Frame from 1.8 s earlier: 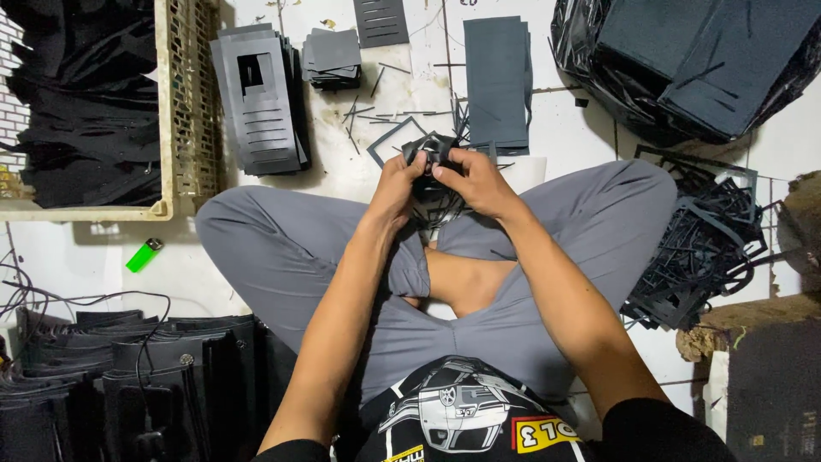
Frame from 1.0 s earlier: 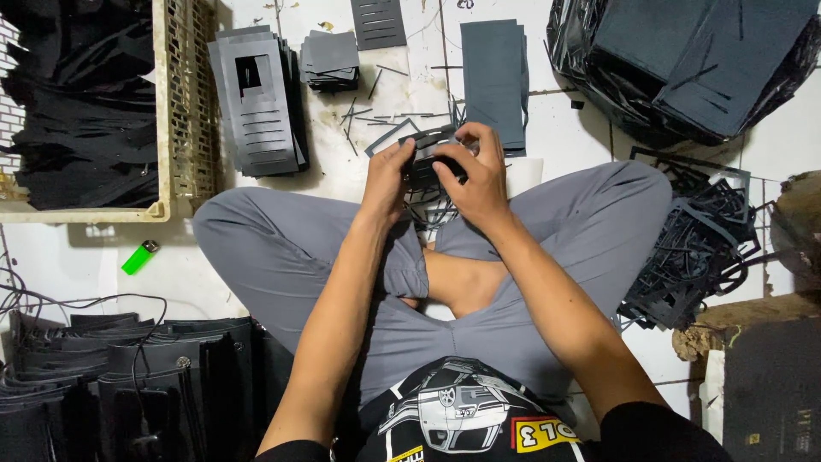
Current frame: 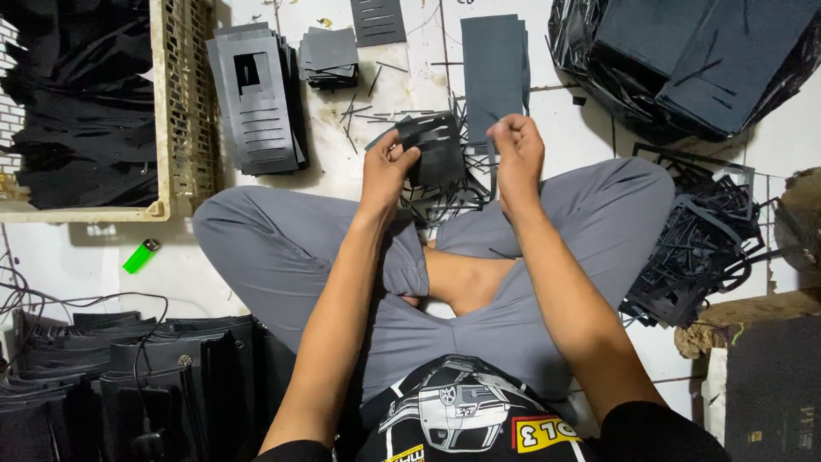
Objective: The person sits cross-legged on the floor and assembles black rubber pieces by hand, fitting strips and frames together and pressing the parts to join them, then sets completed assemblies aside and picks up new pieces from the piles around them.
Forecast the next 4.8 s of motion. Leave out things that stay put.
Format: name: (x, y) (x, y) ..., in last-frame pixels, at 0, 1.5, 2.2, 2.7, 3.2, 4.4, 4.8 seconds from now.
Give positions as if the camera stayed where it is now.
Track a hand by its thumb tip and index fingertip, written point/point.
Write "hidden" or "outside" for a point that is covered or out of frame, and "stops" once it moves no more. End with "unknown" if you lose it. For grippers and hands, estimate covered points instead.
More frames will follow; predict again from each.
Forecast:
left hand: (415, 151)/(413, 130) (436, 148)/(430, 156) (405, 136)/(414, 154) (436, 164)/(435, 139) (422, 155)/(421, 135) (426, 142)/(429, 151) (421, 141)/(427, 146)
right hand: (498, 124)/(499, 124) (437, 163)/(438, 160) (437, 157)/(443, 140) (468, 139)/(469, 135) (483, 131)/(483, 130) (432, 168)/(432, 164) (453, 148)/(444, 145)

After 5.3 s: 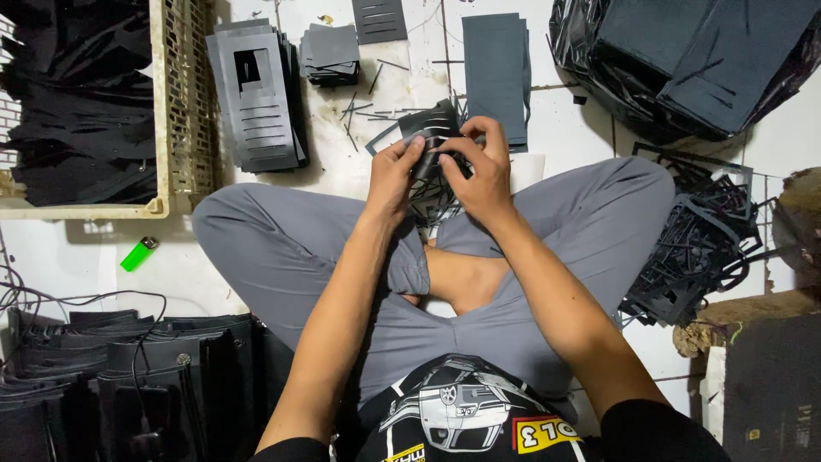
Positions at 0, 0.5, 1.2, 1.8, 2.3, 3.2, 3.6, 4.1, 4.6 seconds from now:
black slotted rubber panel with window: (431, 135) (435, 143) (434, 133) (427, 138) (422, 131) (411, 127) (466, 145) (490, 140) (436, 129)
left hand: (419, 142)/(425, 141) (426, 143)/(429, 149) (444, 151)/(431, 138) (444, 150)/(432, 146) (432, 144)/(422, 141) (419, 139)/(409, 134) (449, 172)/(456, 161) (455, 197)/(460, 184) (380, 178)/(379, 176)
right hand: (440, 155)/(441, 147) (470, 138)/(469, 139) (444, 153)/(447, 161) (440, 159)/(441, 160) (447, 159)/(449, 146) (466, 145)/(460, 153) (482, 128)/(484, 103) (530, 106)/(520, 91) (485, 96)/(480, 95)

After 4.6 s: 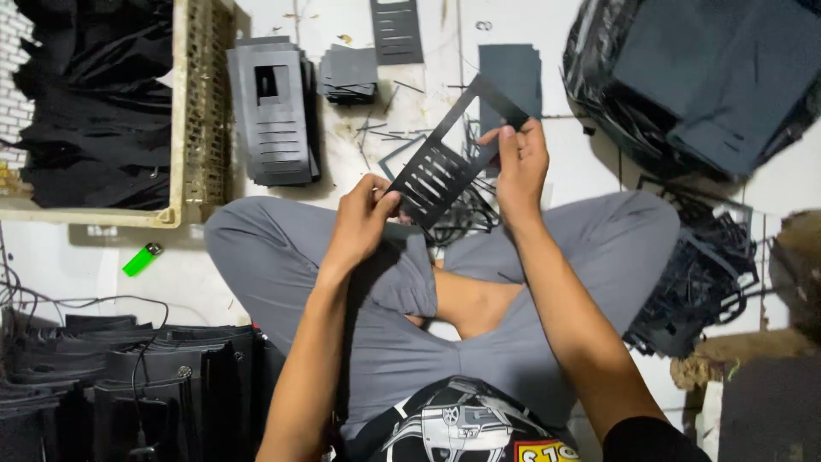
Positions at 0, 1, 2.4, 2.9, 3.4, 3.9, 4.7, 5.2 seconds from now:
black slotted rubber panel with window: (455, 154) (266, 114) stops
dark die-cut rubber sheet: (511, 87) (511, 87) (506, 108) (503, 116) (498, 120) (473, 115) (443, 192) (431, 201)
left hand: (400, 198)/(398, 196) (295, 172)/(291, 159) (477, 166)/(479, 156) (477, 173)/(476, 162) (482, 181)/(479, 170) (455, 130)/(450, 127) (431, 173)/(441, 161) (425, 162)/(432, 176)
right hand: (509, 127)/(503, 126) (414, 152)/(414, 141) (522, 153)/(523, 145) (525, 153)/(526, 136) (517, 154)/(525, 145) (489, 164)/(480, 161) (456, 180)/(470, 147) (437, 191)/(449, 160)

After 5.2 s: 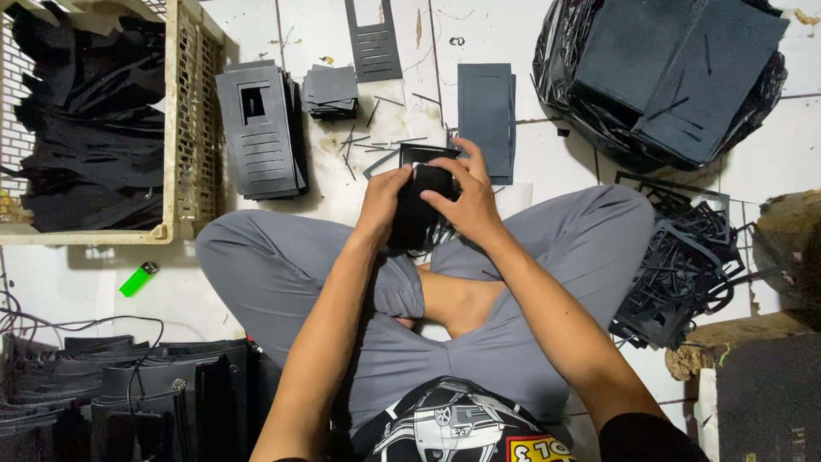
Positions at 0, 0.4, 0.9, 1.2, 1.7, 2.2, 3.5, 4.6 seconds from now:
dark die-cut rubber sheet: (417, 203) (444, 217) (420, 226) (417, 228) (424, 222) (415, 234) (441, 216) (408, 179)
small black rubber rectangle: (434, 178) (477, 151) (408, 140) (326, 85) stops
left hand: (409, 166)/(417, 179) (408, 173)/(420, 187) (411, 183)/(405, 186) (403, 182)/(401, 185) (411, 166)/(425, 162) (432, 175)/(418, 199) (445, 184)/(441, 197) (391, 149)/(388, 148)
right hand: (421, 193)/(430, 162) (485, 154)/(492, 146) (425, 148)/(429, 132) (354, 101)/(374, 81) (442, 174)/(442, 157) (432, 197)/(429, 187) (469, 157)/(458, 148) (427, 187)/(421, 180)

